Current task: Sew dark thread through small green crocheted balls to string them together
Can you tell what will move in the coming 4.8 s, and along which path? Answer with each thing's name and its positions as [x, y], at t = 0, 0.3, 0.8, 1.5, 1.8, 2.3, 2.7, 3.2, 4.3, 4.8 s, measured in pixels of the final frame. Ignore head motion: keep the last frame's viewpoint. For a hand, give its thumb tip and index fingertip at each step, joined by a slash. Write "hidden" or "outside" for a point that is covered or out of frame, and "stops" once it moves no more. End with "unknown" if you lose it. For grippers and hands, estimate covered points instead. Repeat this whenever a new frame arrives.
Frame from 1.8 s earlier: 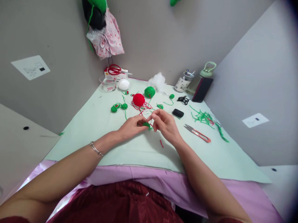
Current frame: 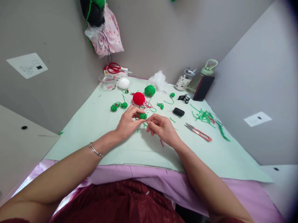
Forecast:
small green crocheted ball: [143, 116] [143, 115] [145, 115] [147, 121] [148, 121] [145, 114] [144, 113] [146, 119] [147, 120] [143, 114]
orange thread snips: [199, 132] [199, 132] [199, 132] [199, 132] [199, 132] [190, 125] [193, 132] [182, 122] [170, 125] [165, 123]
left hand: [145, 120]/[145, 115] [146, 119]/[144, 114] [149, 119]/[146, 113] [150, 121]/[152, 117] [150, 121]/[151, 119] [146, 116]/[148, 110] [145, 116]/[147, 108] [150, 122]/[150, 113] [151, 123]/[153, 119] [147, 116]/[149, 107]
right hand: [147, 122]/[147, 125] [147, 121]/[148, 124] [151, 118]/[150, 121] [151, 116]/[151, 119] [156, 113]/[155, 116] [196, 127]/[190, 125] [192, 132]/[190, 128] [171, 123]/[171, 119] [154, 112]/[157, 116] [155, 110]/[153, 114]

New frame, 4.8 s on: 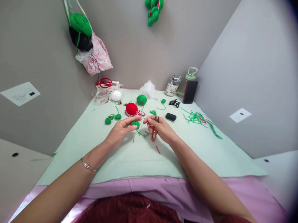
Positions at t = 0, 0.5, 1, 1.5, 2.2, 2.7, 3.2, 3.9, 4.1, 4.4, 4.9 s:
small green crocheted ball: [135, 125] [133, 123] [136, 125] [136, 126] [139, 130] [126, 126] [94, 129] stops
orange thread snips: [154, 131] [147, 131] [145, 130] [145, 130] [169, 126] stops
left hand: [139, 126]/[141, 117] [137, 125]/[138, 113] [140, 128]/[142, 117] [140, 129]/[142, 117] [141, 131]/[145, 122] [137, 126]/[138, 122] [138, 127]/[136, 130] [133, 122]/[133, 126] [137, 127]/[136, 128] [134, 123]/[133, 127] [138, 127]/[138, 129]
right hand: [146, 119]/[146, 123] [143, 122]/[144, 131] [140, 125]/[145, 133] [141, 123]/[145, 131] [145, 128]/[139, 124] [147, 124]/[146, 126] [141, 132]/[139, 133] [147, 124]/[146, 126] [145, 127]/[142, 128] [145, 128]/[143, 129] [168, 120]/[164, 120]

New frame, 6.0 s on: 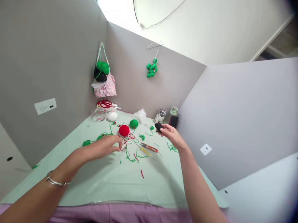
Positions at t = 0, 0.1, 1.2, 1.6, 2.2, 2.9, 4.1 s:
black thread spool: [159, 127] [159, 123] [192, 174] [172, 162] [158, 152] [158, 152] [128, 141]
left hand: [122, 147]/[122, 149] [127, 142]/[129, 141] [86, 147]/[82, 151] [89, 151]/[89, 142] [143, 154]/[141, 162] [139, 149]/[137, 152] [122, 140]/[121, 145]
right hand: [160, 129]/[158, 127] [160, 126]/[157, 122] [195, 172]/[190, 174] [177, 157]/[174, 161] [161, 151]/[158, 147] [161, 144]/[151, 148] [157, 150]/[153, 155]

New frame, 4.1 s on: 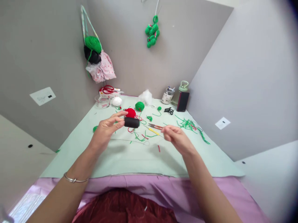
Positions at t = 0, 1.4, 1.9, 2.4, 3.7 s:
black thread spool: [132, 123] [102, 118] [130, 132] [135, 135] [130, 133]
left hand: [125, 122]/[125, 126] [95, 117]/[94, 119] [122, 127]/[121, 132] [129, 131]/[129, 135] [124, 127]/[124, 131]
right hand: [165, 128]/[161, 133] [189, 137]/[185, 141] [147, 141]/[144, 123] [144, 156]/[140, 161] [142, 142]/[137, 137]

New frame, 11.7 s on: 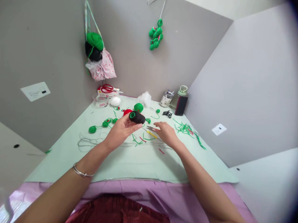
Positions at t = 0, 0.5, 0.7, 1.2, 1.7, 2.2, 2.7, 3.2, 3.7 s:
orange thread snips: [153, 129] [153, 125] [158, 122] [142, 126] [158, 128] [144, 125] [147, 126] [153, 128] [158, 129]
black thread spool: [137, 117] [129, 113] [131, 112] [142, 113] [138, 115] [143, 115] [142, 114] [149, 124] [176, 124]
left hand: [144, 124]/[143, 118] [135, 115]/[135, 113] [136, 114]/[134, 110] [147, 116]/[144, 113] [143, 115]/[141, 114] [147, 116]/[146, 115] [145, 114]/[144, 114] [149, 128]/[150, 118] [133, 140]/[132, 141]
right hand: [156, 129]/[153, 126] [158, 126]/[155, 128] [159, 122]/[154, 123] [141, 125]/[140, 132] [156, 128]/[156, 130] [142, 126]/[143, 131] [146, 128]/[148, 132] [154, 123]/[151, 120] [176, 125]/[176, 121]

